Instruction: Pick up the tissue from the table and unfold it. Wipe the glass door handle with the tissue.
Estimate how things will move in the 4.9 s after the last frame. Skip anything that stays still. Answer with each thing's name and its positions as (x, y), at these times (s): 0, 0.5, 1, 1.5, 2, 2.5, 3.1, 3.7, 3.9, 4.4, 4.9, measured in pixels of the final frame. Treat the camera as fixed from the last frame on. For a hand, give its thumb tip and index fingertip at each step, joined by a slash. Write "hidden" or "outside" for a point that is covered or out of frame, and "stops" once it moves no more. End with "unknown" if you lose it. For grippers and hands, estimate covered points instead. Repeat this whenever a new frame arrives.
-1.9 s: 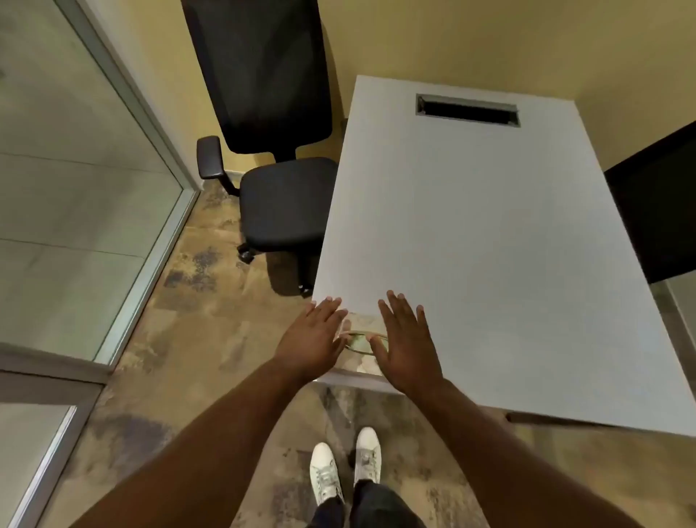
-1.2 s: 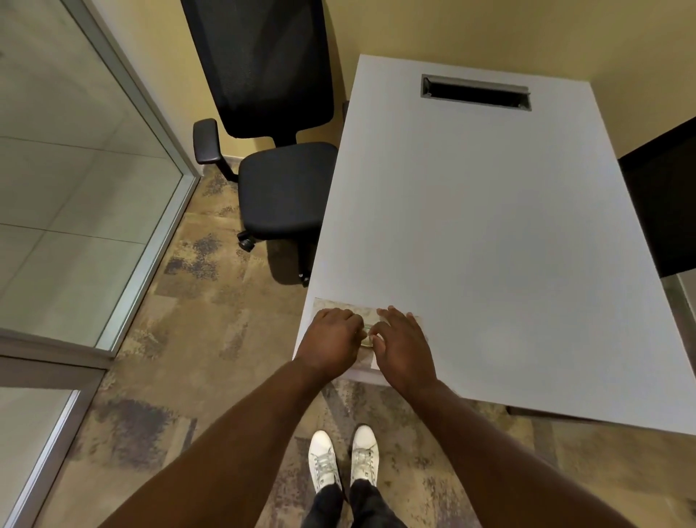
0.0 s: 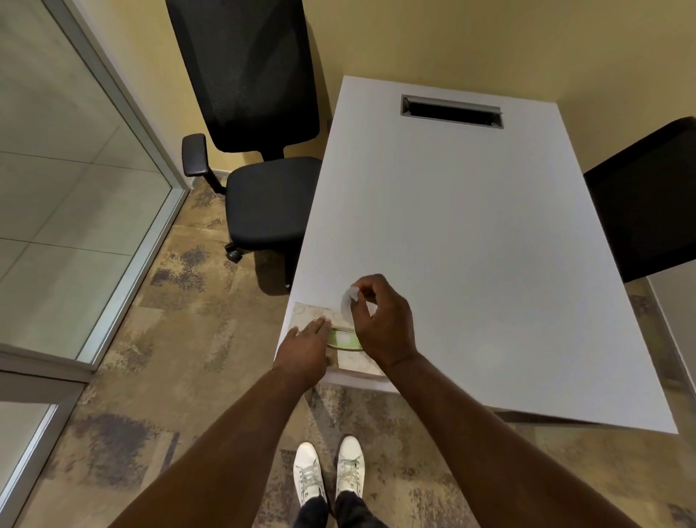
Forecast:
white tissue: (351, 303) (296, 230) (121, 122) outside hidden hidden outside outside outside outside outside
left hand: (331, 355)/(328, 315) (287, 253)/(295, 235) (14, 119)/(56, 106) outside unknown
right hand: (353, 291)/(355, 288) (336, 203)/(339, 200) (186, 94)/(189, 89) outside unknown

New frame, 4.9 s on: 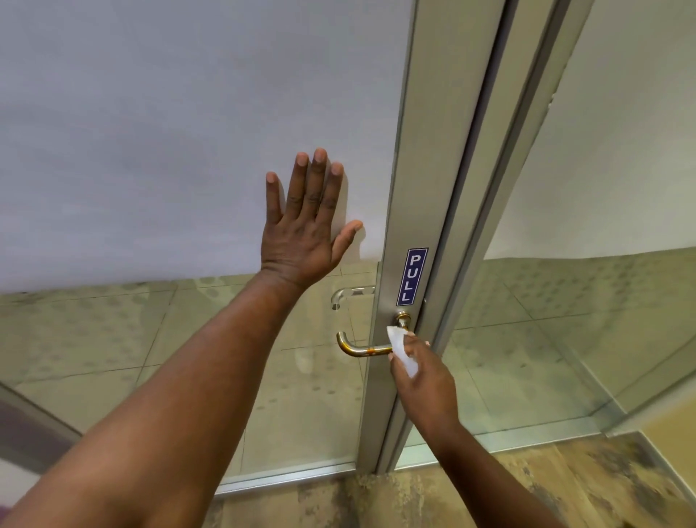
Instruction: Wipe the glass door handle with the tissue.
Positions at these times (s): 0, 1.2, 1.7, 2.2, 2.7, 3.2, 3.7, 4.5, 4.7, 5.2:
white tissue: (401, 348) (354, 347) (335, 334) (336, 337) (365, 350) (391, 345) (392, 343) (397, 339) (390, 340) (391, 349)
right hand: (391, 357)/(398, 345) (369, 366)/(362, 346) (337, 343)/(342, 337) (337, 356)/(335, 345) (384, 367)/(370, 356) (404, 347)/(400, 336) (406, 348)/(399, 333) (402, 326)/(405, 323) (405, 331)/(402, 330) (404, 340)/(394, 334)

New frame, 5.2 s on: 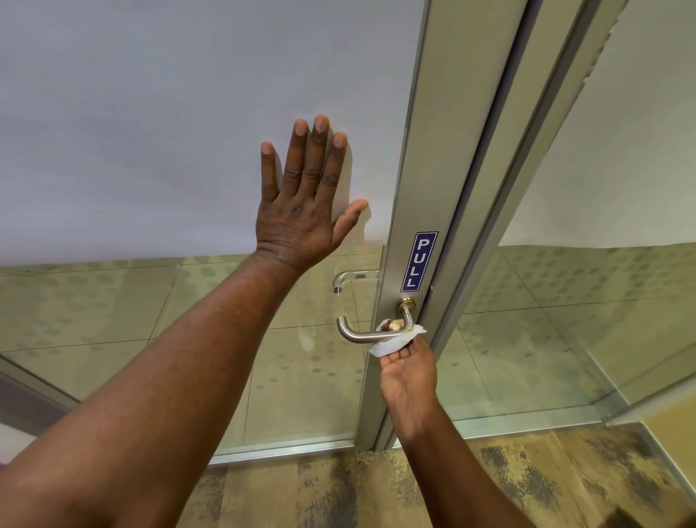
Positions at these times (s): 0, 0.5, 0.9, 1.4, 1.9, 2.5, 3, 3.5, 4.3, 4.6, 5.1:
white tissue: (395, 339) (357, 361) (359, 363) (413, 340) (414, 335) (400, 329) (421, 342) (424, 339) (424, 330) (422, 353) (435, 306)
left hand: (357, 193)/(329, 130) (358, 194)/(329, 128) (351, 206)/(331, 143) (381, 328)/(399, 331) (380, 325)/(376, 314) (360, 301)/(372, 312) (394, 296)/(395, 299) (410, 315)/(420, 321) (397, 332)/(411, 325) (372, 316)/(387, 301) (325, 204)/(326, 141)
right hand: (408, 330)/(399, 323) (381, 354)/(366, 345) (411, 338)/(372, 338) (441, 329)/(420, 314) (465, 311)/(446, 297) (420, 319)/(421, 306) (435, 304)/(437, 320) (440, 316)/(430, 303) (435, 330)/(430, 306) (429, 348)/(426, 340) (440, 315)/(439, 309)

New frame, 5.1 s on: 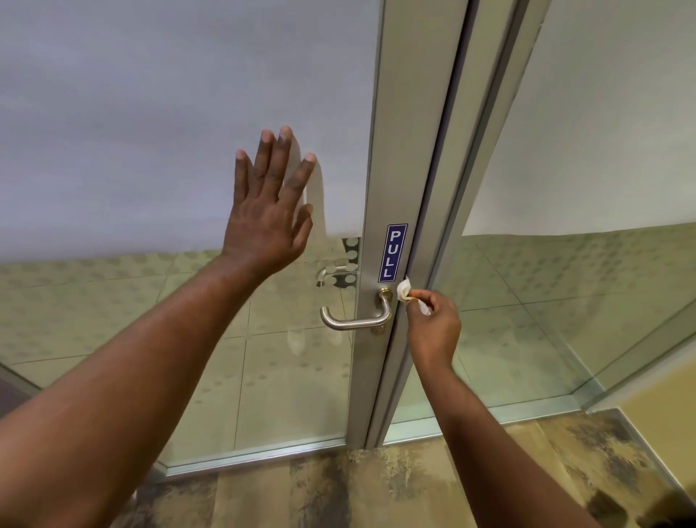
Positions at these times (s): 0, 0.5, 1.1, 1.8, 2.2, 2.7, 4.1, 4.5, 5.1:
white tissue: (407, 292) (374, 290) (390, 292) (376, 291) (394, 294) (372, 311) (370, 307) (393, 310) (376, 296)
right hand: (412, 300)/(411, 294) (369, 302)/(370, 295) (392, 296)/(394, 287) (374, 297)/(378, 290) (398, 302)/(395, 292) (394, 315)/(380, 308) (399, 317)/(377, 313) (403, 311)/(398, 303) (384, 301)/(387, 290)

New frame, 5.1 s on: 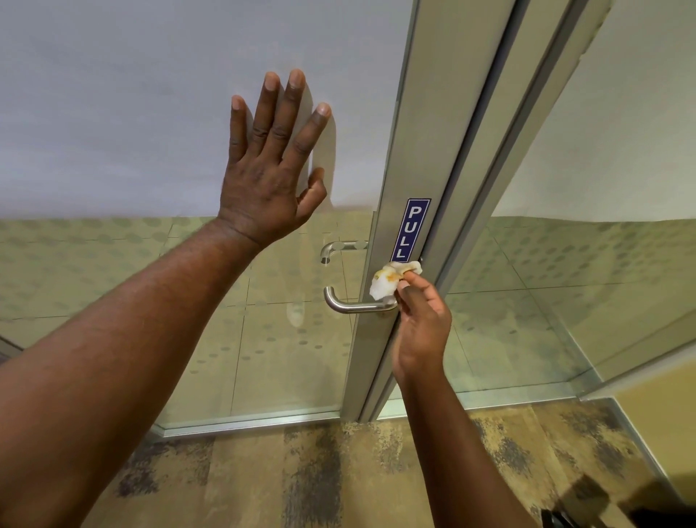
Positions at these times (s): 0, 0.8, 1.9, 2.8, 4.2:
white tissue: (391, 279) (387, 288) (401, 308) (438, 287) (394, 281)
left hand: (320, 163)/(315, 94) (337, 264)/(357, 263) (381, 303)/(377, 294) (320, 164)/(325, 91) (322, 154)/(321, 85)
right hand: (400, 286)/(405, 273) (426, 293)/(414, 269) (430, 303)/(409, 291) (439, 290)/(447, 286) (389, 292)/(391, 286)

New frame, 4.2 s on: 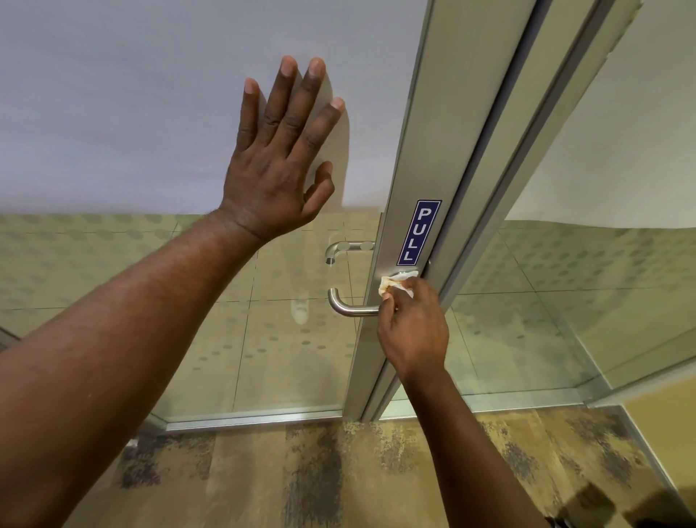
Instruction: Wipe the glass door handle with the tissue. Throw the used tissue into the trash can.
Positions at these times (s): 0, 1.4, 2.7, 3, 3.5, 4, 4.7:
white tissue: (397, 284) (400, 273) (406, 281) (401, 293) (332, 291) (351, 297) (395, 267)
left hand: (326, 153)/(326, 81) (323, 154)/(323, 83) (325, 152)/(325, 82) (328, 153)/(327, 82) (324, 153)/(325, 83) (324, 155)/(324, 85) (327, 269)/(321, 209)
right hand: (392, 295)/(394, 289) (394, 288)/(402, 275) (400, 295)/(408, 284) (394, 316)/(399, 300) (335, 317)/(332, 303) (358, 324)/(352, 305) (391, 288)/(398, 265)

